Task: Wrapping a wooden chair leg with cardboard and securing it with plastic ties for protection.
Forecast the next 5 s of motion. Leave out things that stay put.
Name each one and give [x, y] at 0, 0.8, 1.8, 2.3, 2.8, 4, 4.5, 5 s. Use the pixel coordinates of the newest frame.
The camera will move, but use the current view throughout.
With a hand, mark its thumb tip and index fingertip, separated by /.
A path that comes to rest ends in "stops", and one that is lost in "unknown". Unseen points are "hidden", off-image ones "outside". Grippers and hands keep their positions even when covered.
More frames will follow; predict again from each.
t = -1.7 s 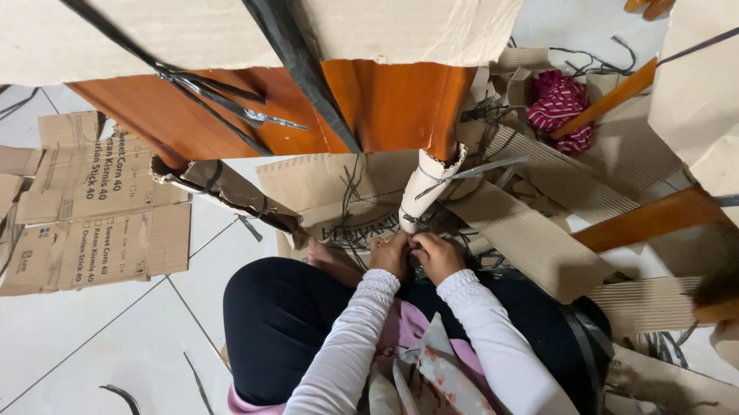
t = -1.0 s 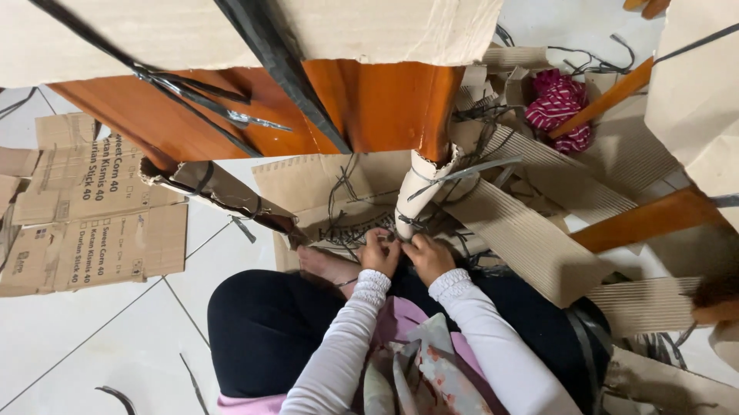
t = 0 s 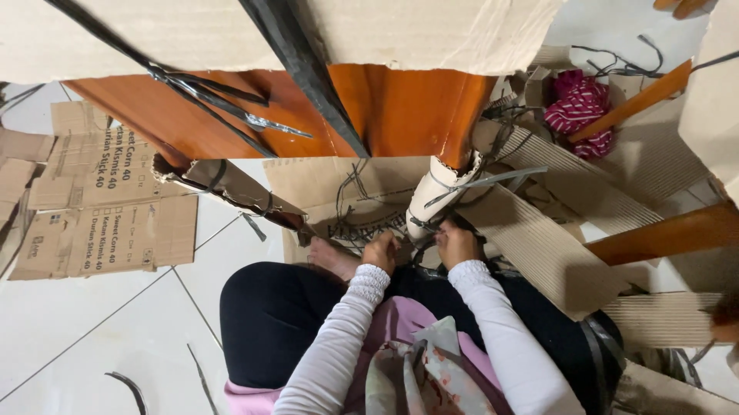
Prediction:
left hand: [395, 246]/[396, 247] [423, 243]/[418, 241] [419, 248]/[419, 243] [420, 247]/[421, 242] [418, 244]/[416, 242] [416, 243]/[417, 243] [417, 244]/[418, 244] [406, 236]/[405, 237]
right hand: [436, 233]/[439, 233] [428, 250]/[429, 243] [428, 244]/[428, 243] [424, 242]/[419, 237] [419, 243]/[424, 240] [421, 245]/[423, 240] [429, 242]/[426, 239] [433, 237]/[433, 239]

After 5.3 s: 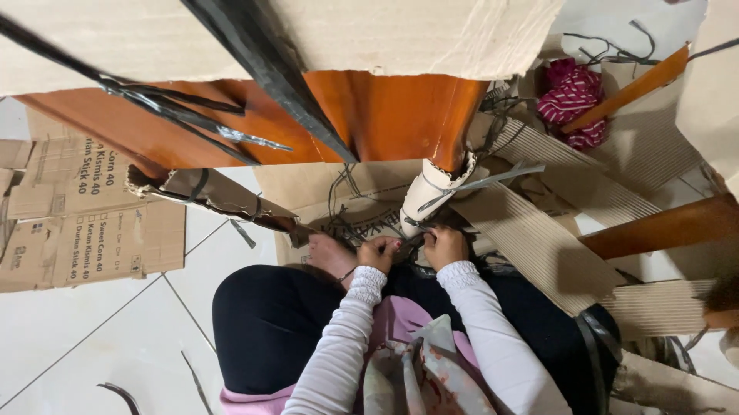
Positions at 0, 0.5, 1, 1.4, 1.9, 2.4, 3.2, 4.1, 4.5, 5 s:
black plastic tie: [411, 240] [391, 254] [342, 254] [342, 255] [346, 245] [349, 241] [356, 254] [341, 255] [344, 249] [359, 258]
left hand: [401, 240]/[398, 239] [383, 273]/[380, 255] [398, 290]/[397, 281] [384, 295]/[381, 288] [383, 295]/[379, 292] [364, 264]/[360, 259] [366, 263]/[371, 249] [340, 265]/[339, 253] [340, 267]/[336, 258] [358, 241]/[371, 244]
right hand: [425, 234]/[426, 233] [415, 260]/[420, 259] [405, 302]/[415, 312] [409, 296]/[417, 306] [363, 251]/[356, 243] [352, 258]/[355, 260] [378, 261]/[375, 263] [339, 272]/[335, 252] [338, 278]/[338, 276] [361, 294]/[361, 295]

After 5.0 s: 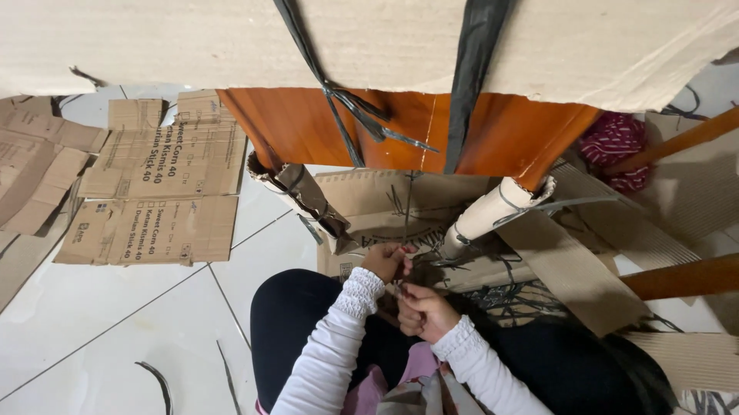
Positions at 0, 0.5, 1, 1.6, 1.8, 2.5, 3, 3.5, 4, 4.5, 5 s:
black plastic tie: [403, 265] [416, 263] [409, 265] [415, 273] [419, 265] [424, 267] [418, 268] [417, 271] [400, 266] [368, 250] [374, 255]
corrugated cardboard strip: [570, 269] [570, 269] [570, 269] [570, 269] [570, 269] [538, 217] [504, 258] stops
black-handled scissors: hidden hidden hidden hidden hidden hidden hidden [534, 228] [569, 229] [467, 305] [417, 246]
left hand: [402, 249]/[414, 253] [394, 281]/[394, 277] [401, 279]/[401, 280] [418, 273]/[421, 283] [420, 273]/[424, 285] [430, 276]/[429, 288] [421, 279]/[423, 290] [411, 281]/[416, 294] [393, 279]/[399, 288] [359, 260]/[362, 270] [366, 271]/[365, 280]
right hand: [404, 299]/[403, 300] [472, 269]/[465, 266] [467, 251]/[470, 237] [421, 310]/[415, 305] [498, 287]/[501, 277] [521, 249]/[533, 232] [520, 252]/[521, 244] [500, 233]/[513, 251] [543, 231]/[550, 236] [536, 371]/[470, 352] [425, 266]/[410, 276]

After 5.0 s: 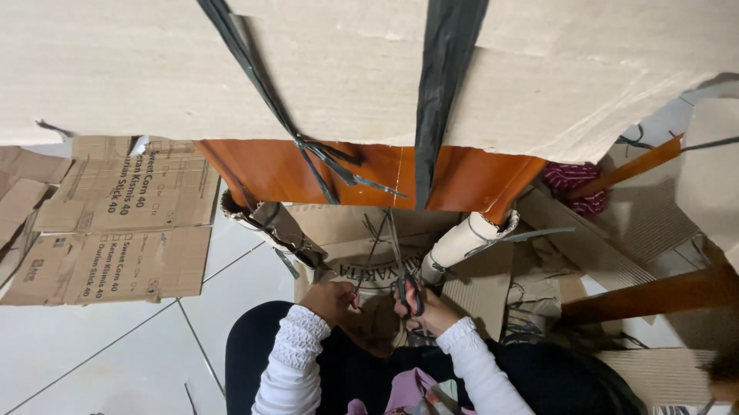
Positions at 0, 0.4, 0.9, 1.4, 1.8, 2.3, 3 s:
black plastic tie: [359, 280] [358, 286] [357, 290] [360, 291] [365, 306] [375, 319] [464, 339]
black-handled scissors: [402, 270] [402, 262] [403, 264] [404, 270] [397, 254] [395, 276] [535, 283]
left hand: [351, 296]/[350, 305] [351, 297]/[350, 299] [352, 301]/[353, 302] [356, 307]/[359, 313] [359, 322]/[360, 335] [358, 335]/[364, 353] [440, 338]/[451, 330]
right hand: [410, 289]/[395, 300] [412, 267]/[394, 290] [410, 264]/[397, 286] [404, 271]/[401, 292] [418, 254]/[393, 284] [398, 280]/[405, 303] [534, 290]/[540, 310]

